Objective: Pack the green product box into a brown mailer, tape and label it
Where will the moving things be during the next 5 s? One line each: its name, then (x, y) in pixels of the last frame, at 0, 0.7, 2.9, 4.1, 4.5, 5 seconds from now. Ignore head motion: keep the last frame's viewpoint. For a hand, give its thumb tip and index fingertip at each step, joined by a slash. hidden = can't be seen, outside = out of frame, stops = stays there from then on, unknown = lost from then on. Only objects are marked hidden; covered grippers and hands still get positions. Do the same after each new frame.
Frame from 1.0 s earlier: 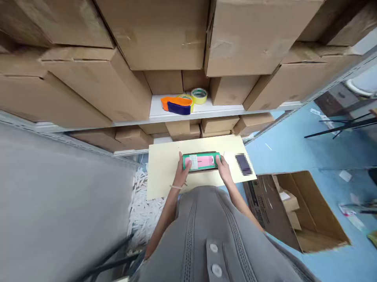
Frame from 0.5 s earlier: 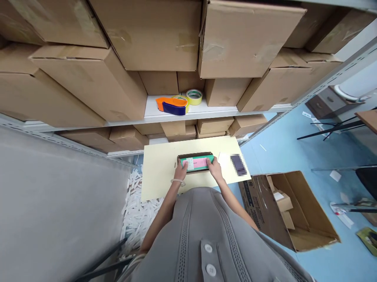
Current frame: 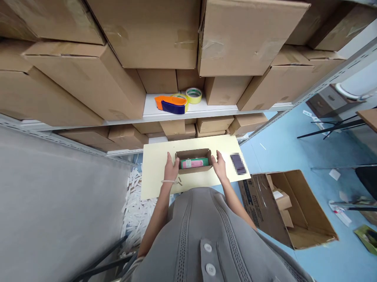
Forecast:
left hand: (178, 159)/(168, 152) (183, 162)/(175, 159) (185, 159)/(177, 157) (180, 164)/(180, 169) (182, 162)/(176, 162) (195, 159)/(195, 146)
right hand: (213, 156)/(216, 151) (209, 161)/(212, 157) (205, 157)/(210, 152) (211, 162)/(210, 165) stops

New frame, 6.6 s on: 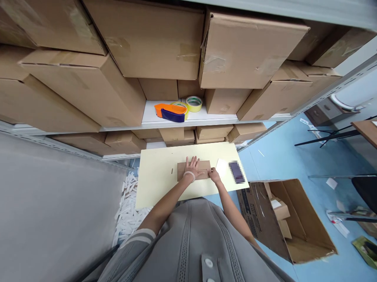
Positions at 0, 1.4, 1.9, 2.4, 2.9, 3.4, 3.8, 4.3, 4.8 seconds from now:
orange and blue tape dispenser: (171, 112) (171, 112) (174, 112) (174, 110) (208, 161) (208, 163) (206, 162) (200, 162) (198, 163)
left hand: (204, 171)/(200, 160) (204, 176)/(203, 164) (198, 182)/(200, 171) unknown
right hand: (208, 170)/(208, 171) (207, 169)/(208, 172) (180, 121)/(179, 116) (177, 109)/(179, 116) (210, 148)/(212, 159) (214, 152)/(213, 163) (211, 153)/(211, 162) (206, 153)/(207, 161) (202, 155)/(204, 162)

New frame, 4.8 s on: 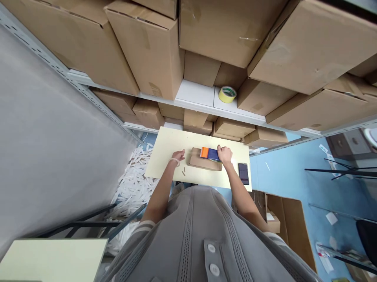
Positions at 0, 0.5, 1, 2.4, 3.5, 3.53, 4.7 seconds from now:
orange and blue tape dispenser: (210, 154) (210, 155) (208, 156) (230, 161) (251, 148) (250, 144) (199, 98)
right hand: (219, 146)/(219, 153) (219, 147)/(218, 155) (219, 147)/(218, 156) (236, 152)/(237, 156) (260, 144)/(253, 149) (258, 140)/(252, 145) (205, 104)/(211, 96)

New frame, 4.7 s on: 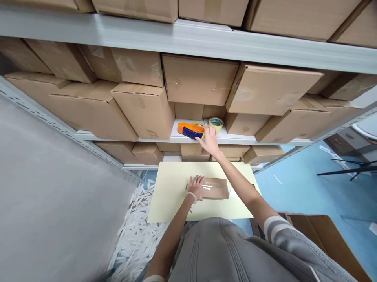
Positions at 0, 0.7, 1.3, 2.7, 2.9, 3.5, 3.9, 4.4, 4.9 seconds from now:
brown cardboard mailer box: (211, 188) (211, 188) (209, 181) (206, 189) (207, 190) (207, 186) (207, 191) (206, 187) (206, 181)
left hand: (202, 201)/(204, 178) (194, 188)/(190, 183) (190, 180)/(190, 176) unknown
right hand: (198, 138)/(202, 130) (229, 190)/(227, 188) (228, 184)/(226, 180) (222, 181)/(221, 180) (224, 180)/(223, 179) (228, 187)/(225, 185) (228, 190)/(225, 191) (223, 180)/(220, 181) (224, 182)/(223, 179)

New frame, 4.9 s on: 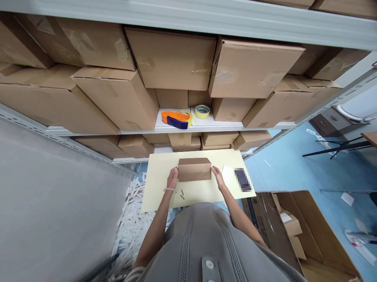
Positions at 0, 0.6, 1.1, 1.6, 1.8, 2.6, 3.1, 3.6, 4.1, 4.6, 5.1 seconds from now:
white shipping label: (228, 174) (228, 174) (228, 174) (226, 172) (228, 172) (227, 170) (227, 174) (231, 172) (219, 169) stops
left hand: (176, 169)/(177, 168) (175, 183)/(176, 182) (181, 186)/(180, 181) (187, 187)/(188, 181) (193, 184)/(195, 179) (208, 193)/(210, 189) (213, 190)/(216, 186) (230, 169)/(230, 164) (215, 164)/(215, 168) (213, 168)/(211, 169) (216, 168)/(214, 170)
right hand: (213, 168)/(212, 166) (212, 179)/(211, 179) (221, 175)/(228, 172) (223, 179)/(226, 174) (226, 180)/(226, 178) (228, 181)/(225, 177) (234, 171)/(234, 172) (236, 162)/(233, 161) (229, 172)/(227, 174) (226, 174)/(225, 175) (224, 174)/(224, 173)

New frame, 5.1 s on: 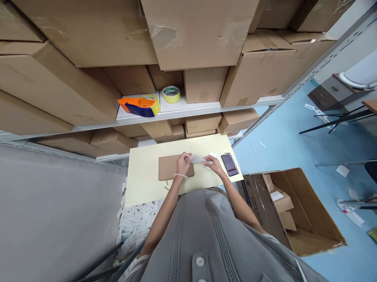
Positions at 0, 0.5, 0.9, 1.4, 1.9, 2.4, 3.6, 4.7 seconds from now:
white shipping label: (197, 159) (198, 164) (196, 167) (183, 159) (171, 153) (162, 162) (142, 168) (135, 177)
white paper slip: hidden hidden hidden (206, 166) (205, 183) stops
left hand: (192, 157)/(190, 160) (198, 161)/(201, 155) (197, 162)/(196, 165) (178, 155)/(179, 157) (177, 162)/(181, 164) (159, 164)/(164, 164) (139, 166)/(147, 165) (131, 170)/(136, 170)
right hand: (203, 163)/(204, 161) (197, 162)/(195, 162) (200, 162)/(200, 166) (216, 153)/(218, 149) (180, 163)/(178, 161) (165, 164)/(165, 164) (142, 165)/(143, 166) (136, 168)/(136, 172)

